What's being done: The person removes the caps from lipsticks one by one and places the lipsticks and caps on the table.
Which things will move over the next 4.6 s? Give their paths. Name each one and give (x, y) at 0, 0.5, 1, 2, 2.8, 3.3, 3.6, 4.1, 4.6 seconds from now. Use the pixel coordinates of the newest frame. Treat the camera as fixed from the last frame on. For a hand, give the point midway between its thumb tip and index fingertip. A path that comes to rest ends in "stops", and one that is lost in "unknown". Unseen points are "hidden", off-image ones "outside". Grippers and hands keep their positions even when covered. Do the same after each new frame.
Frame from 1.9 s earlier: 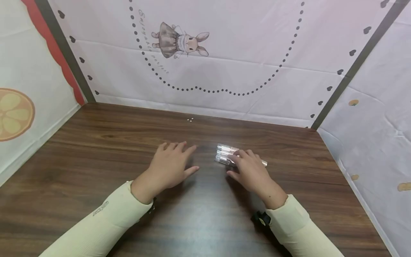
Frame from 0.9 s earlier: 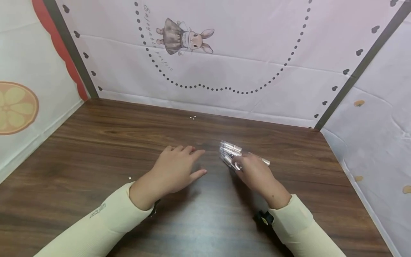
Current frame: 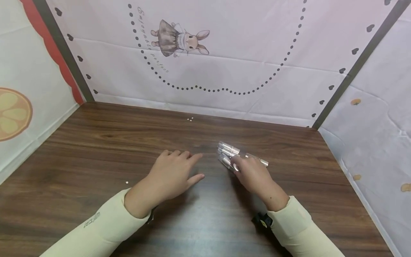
red lipstick in metallic tube: (228, 163) (228, 165) (229, 166) (221, 166) (218, 176) stops
clear lipstick cap: (224, 160) (223, 162) (224, 162) (214, 164) (211, 175) stops
left hand: (196, 165) (195, 166) (195, 165) (198, 163) (205, 175) stops
right hand: (225, 168) (225, 167) (227, 171) (219, 168) (213, 176) (213, 177) (212, 178) stops

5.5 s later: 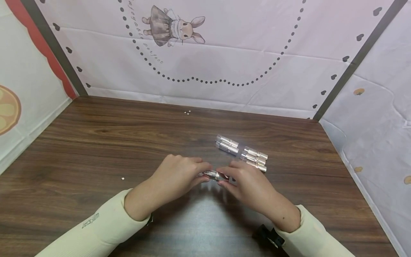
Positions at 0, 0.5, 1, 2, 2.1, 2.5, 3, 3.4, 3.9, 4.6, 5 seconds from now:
clear lipstick cap: (209, 174) (209, 175) (208, 176) (203, 172) (203, 173) (202, 173) (203, 173) (203, 169) (201, 170) (202, 177) (206, 182)
left hand: (203, 174) (203, 175) (203, 177) (199, 173) (199, 174) (198, 173) (196, 173) (196, 171) (197, 174) (197, 182) (197, 184)
right hand: (209, 177) (209, 178) (208, 178) (213, 177) (213, 177) (214, 178) (216, 178) (215, 176) (211, 178) (208, 184) (208, 187)

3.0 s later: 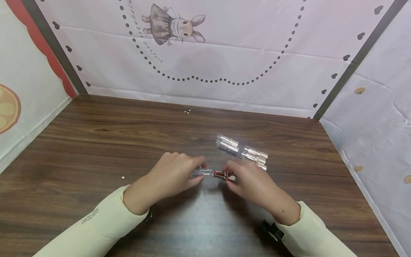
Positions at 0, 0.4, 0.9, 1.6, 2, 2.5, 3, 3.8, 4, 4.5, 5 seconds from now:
red lipstick in metallic tube: (223, 175) (224, 173) (220, 175) (217, 179) (217, 182) stops
clear lipstick cap: (203, 172) (203, 168) (201, 169) (202, 177) (206, 181) (205, 183) stops
left hand: (196, 172) (196, 170) (197, 173) (197, 181) (198, 183) (196, 184) (194, 185) (194, 186) stops
right hand: (216, 177) (215, 175) (211, 177) (208, 183) (208, 186) (208, 187) (208, 188) (211, 188) (218, 180) (242, 167) (247, 167)

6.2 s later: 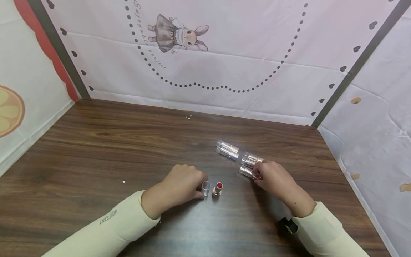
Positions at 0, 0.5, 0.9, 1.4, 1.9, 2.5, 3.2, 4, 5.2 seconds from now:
red lipstick in metallic tube: (252, 174) (244, 172) (232, 167) (225, 168) (225, 167) (223, 169) (223, 165) stops
clear lipstick cap: (245, 171) (237, 170) (225, 165) (217, 165) (217, 164) (213, 166) stops
left hand: (194, 193) (194, 193) (194, 193) (197, 196) (198, 171) (205, 167) stops
right hand: (247, 178) (239, 175) (227, 171) (219, 170) (218, 169) (215, 173) (215, 168) stops

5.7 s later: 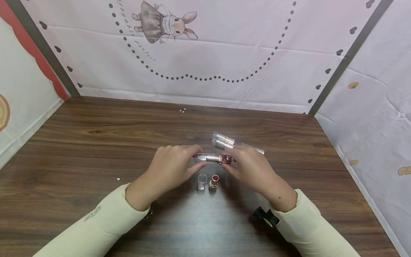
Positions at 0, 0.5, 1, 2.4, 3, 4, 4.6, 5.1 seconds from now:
red lipstick in metallic tube: (219, 158) (221, 158) (222, 159) (223, 160) (221, 162) (218, 166) (217, 169) (217, 170)
clear lipstick cap: (204, 157) (202, 158) (203, 157) (200, 158) (198, 160) (195, 164) (195, 167) (197, 170)
left hand: (195, 160) (195, 160) (195, 159) (189, 158) (187, 160) (188, 164) (188, 173) (188, 176)
right hand: (213, 162) (214, 163) (215, 162) (217, 162) (215, 166) (212, 171) (210, 174) (209, 175)

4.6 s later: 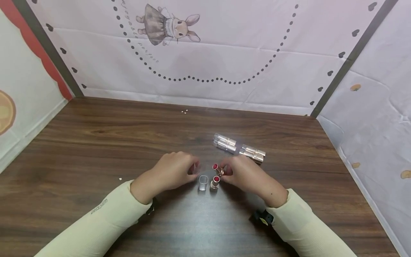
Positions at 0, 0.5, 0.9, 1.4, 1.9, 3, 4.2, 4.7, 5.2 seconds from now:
clear lipstick cap: (196, 168) (199, 170) (199, 171) (199, 170) (202, 171) stops
right hand: (211, 175) (210, 175) (211, 178) (212, 178) (209, 178) (210, 179) (244, 157) (244, 160) (242, 163)

